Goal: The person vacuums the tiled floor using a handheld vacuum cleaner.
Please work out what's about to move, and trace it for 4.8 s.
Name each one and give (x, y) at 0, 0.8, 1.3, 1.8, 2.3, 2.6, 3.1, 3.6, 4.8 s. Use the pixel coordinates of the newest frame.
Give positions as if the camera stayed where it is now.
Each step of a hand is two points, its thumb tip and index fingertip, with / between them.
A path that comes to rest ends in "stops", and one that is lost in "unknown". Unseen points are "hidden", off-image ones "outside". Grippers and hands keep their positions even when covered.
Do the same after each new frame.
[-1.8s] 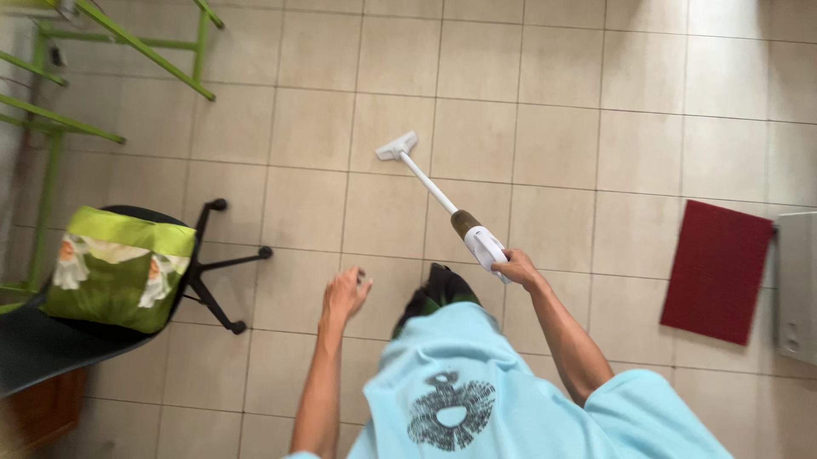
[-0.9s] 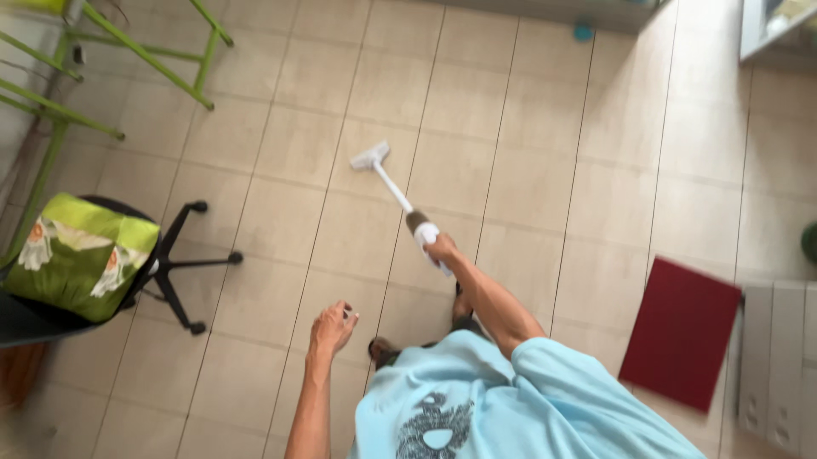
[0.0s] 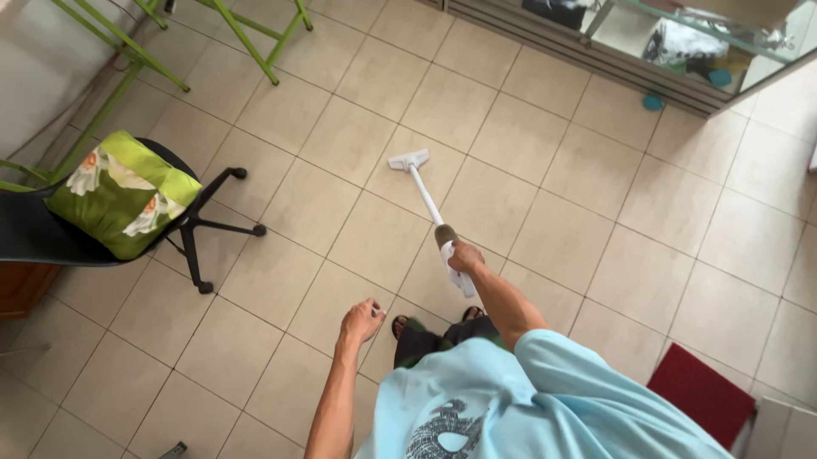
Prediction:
white handheld stick vacuum cleaner: (439, 224) (473, 193) (524, 190) (567, 198) (590, 204) (584, 200) (546, 198) (514, 209) (474, 225)
left hand: (385, 309)/(377, 304) (408, 273)/(399, 271) (452, 250)/(442, 246) (464, 248)/(454, 245) (448, 266)/(438, 267) (444, 272)/(435, 273) (433, 312)/(427, 314) (425, 330)/(420, 333) (432, 329)/(427, 332)
right hand: (456, 261)/(451, 238) (485, 223)/(484, 204) (535, 223)/(540, 206) (577, 232)/(584, 217) (594, 234)/(602, 224) (581, 227)/(588, 221) (548, 226)/(555, 215) (522, 235)/(528, 223) (489, 251)/(484, 232)

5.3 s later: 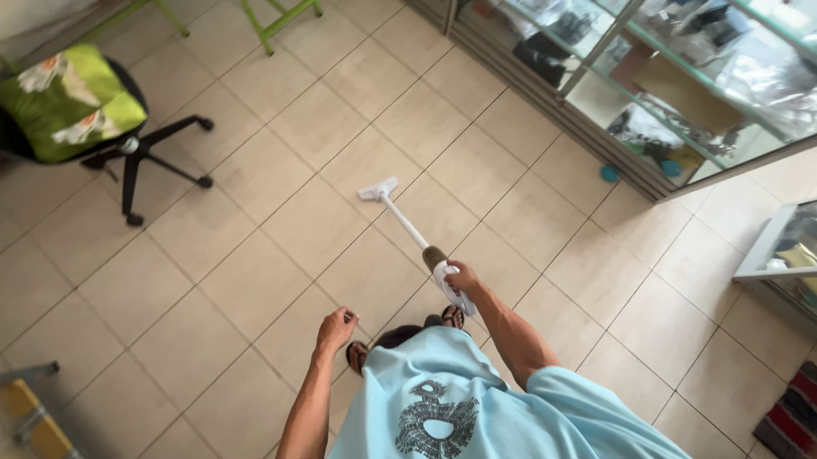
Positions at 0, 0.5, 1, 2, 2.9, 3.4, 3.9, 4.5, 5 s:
white handheld stick vacuum cleaner: (426, 247) (483, 248) (544, 255) (564, 272) (496, 278) (480, 298) (512, 304) (550, 307) (587, 322)
left hand: (361, 312)/(354, 313) (405, 289)/(397, 289) (435, 280)/(427, 280) (433, 273)/(425, 271) (386, 325)/(379, 325) (378, 341)/(371, 340) (429, 337)/(421, 336) (467, 339)/(456, 336) (476, 330)/(465, 331)
right hand: (442, 276)/(441, 258) (495, 281)/(497, 263) (547, 287)/(553, 275) (554, 292)/(559, 287) (493, 314)/(502, 299) (487, 337)/(492, 318) (527, 342)/(527, 321) (562, 344)/(562, 325) (593, 355)/(599, 342)

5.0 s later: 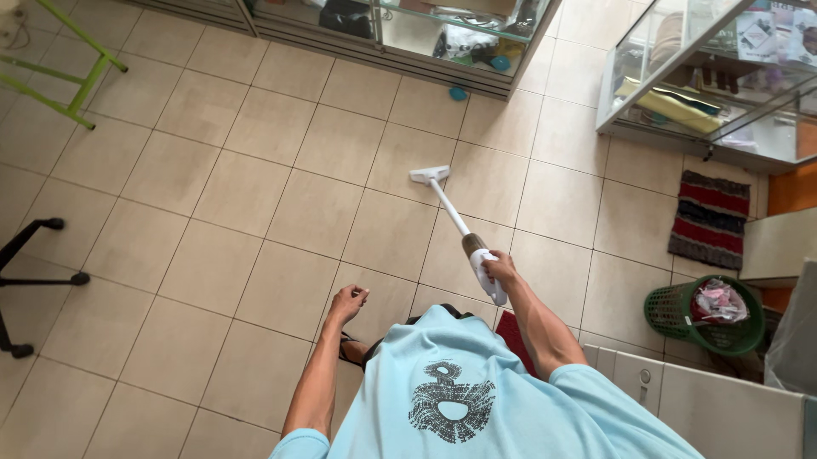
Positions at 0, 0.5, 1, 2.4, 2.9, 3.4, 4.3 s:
white handheld stick vacuum cleaner: (466, 235) (489, 249) (476, 253) (419, 239) (405, 245) (420, 251) (491, 237)
left hand: (371, 287)/(366, 292) (349, 287)/(343, 288) (330, 286)/(326, 288) (317, 298)/(314, 301) (327, 293)/(323, 295) (346, 287)/(341, 289) (371, 281)/(365, 283)
right hand: (480, 260)/(484, 247) (491, 273)/(498, 265) (470, 272)/(472, 271) (421, 265)/(430, 254) (415, 275)/(423, 259) (434, 282)/(440, 266) (496, 264)/(503, 255)

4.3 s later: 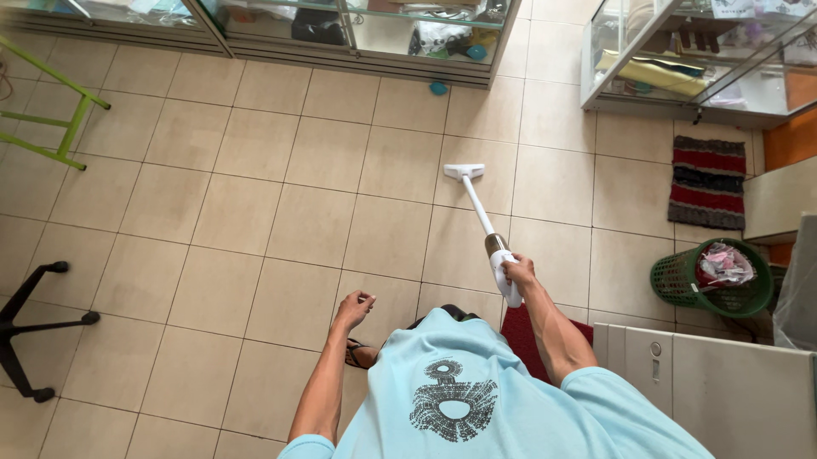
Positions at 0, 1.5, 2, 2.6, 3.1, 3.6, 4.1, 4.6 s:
white handheld stick vacuum cleaner: (490, 233) (536, 247) (506, 236) (475, 236) (467, 242) (482, 252) (485, 253) (454, 256)
left hand: (378, 293)/(372, 296) (370, 292)/(365, 296) (362, 301)/(357, 304) (366, 302)/(361, 305) (375, 300)/(369, 304) (374, 293)/(369, 295) (356, 309)/(351, 311) (324, 347)/(322, 349)
right hand: (499, 260)/(505, 250) (532, 266)/(533, 264) (502, 256)/(508, 253) (478, 262)/(489, 249) (477, 269)/(482, 255) (493, 278)/(495, 265) (483, 274)/(484, 274) (450, 274)/(451, 275)

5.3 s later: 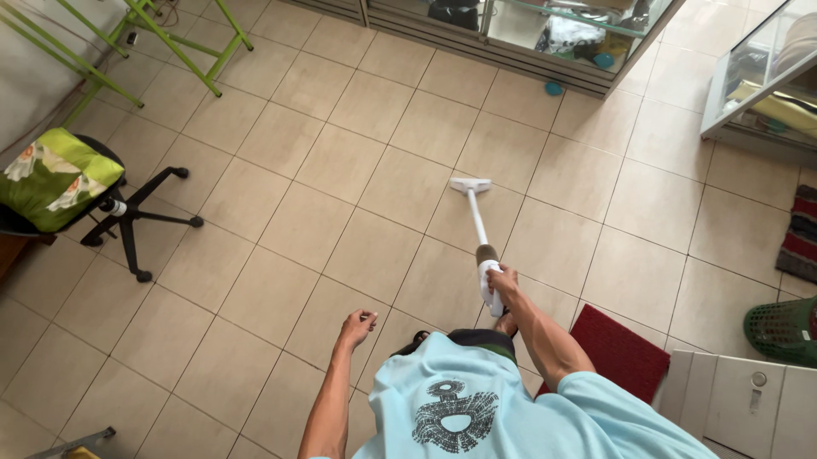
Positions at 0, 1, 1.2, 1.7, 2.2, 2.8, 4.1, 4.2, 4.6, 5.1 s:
white handheld stick vacuum cleaner: (484, 245) (475, 246) (495, 244) (547, 243) (600, 244) (634, 265) (507, 261) (498, 262) (474, 270) (457, 285)
left hand: (380, 308)/(377, 312) (400, 316)/(392, 315) (414, 309)/(407, 309) (446, 293)/(437, 294) (478, 279)/(469, 279) (472, 272)/(463, 272) (395, 332)/(390, 334) (394, 335)/(389, 337) (388, 347)/(383, 348) (394, 363)/(390, 364)
right hand: (486, 265)/(495, 257) (488, 271)/(493, 258) (508, 270)/(512, 258) (555, 265)/(556, 257) (607, 265)/(606, 260) (632, 278)/(631, 282) (509, 281)/(511, 274) (502, 283)/(504, 276) (481, 291)/(485, 281) (472, 309)/(475, 294)

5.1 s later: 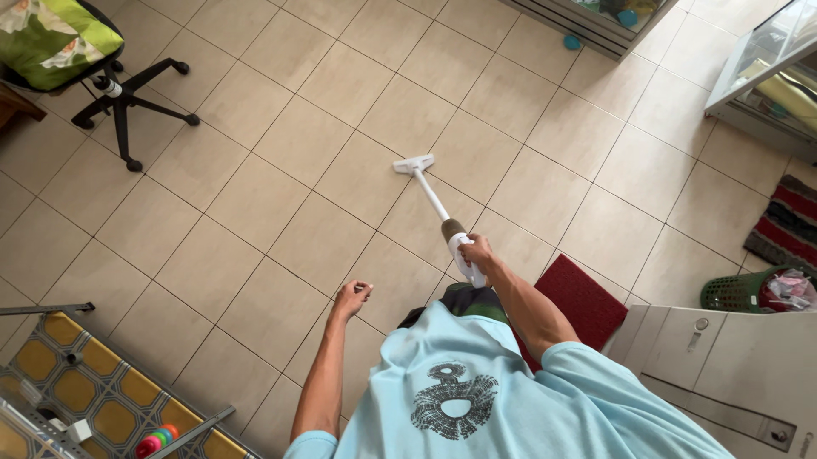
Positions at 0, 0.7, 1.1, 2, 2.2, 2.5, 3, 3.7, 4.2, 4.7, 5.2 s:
white handheld stick vacuum cleaner: (447, 221) (428, 248) (443, 251) (537, 218) (561, 216) (590, 221) (589, 232) (530, 238) (492, 248) (464, 257) (445, 271)
left hand: (376, 281)/(371, 283) (389, 295)/(384, 297) (408, 297)/(403, 301) (464, 281)/(455, 282) (471, 272)/(462, 272) (476, 268)/(467, 269) (466, 269)/(458, 272) (416, 303)/(408, 302) (401, 313)/(395, 313) (392, 325)/(387, 325) (389, 331)/(384, 332)
right hand: (457, 245)/(462, 233) (440, 281)/(441, 260) (460, 278)/(455, 260) (551, 249)/(551, 233) (571, 246)/(574, 231) (597, 253)/(603, 239) (587, 257)/(592, 250) (528, 264)/(539, 254) (494, 275)/(503, 262) (473, 286)/(478, 271) (459, 303)/(463, 282)

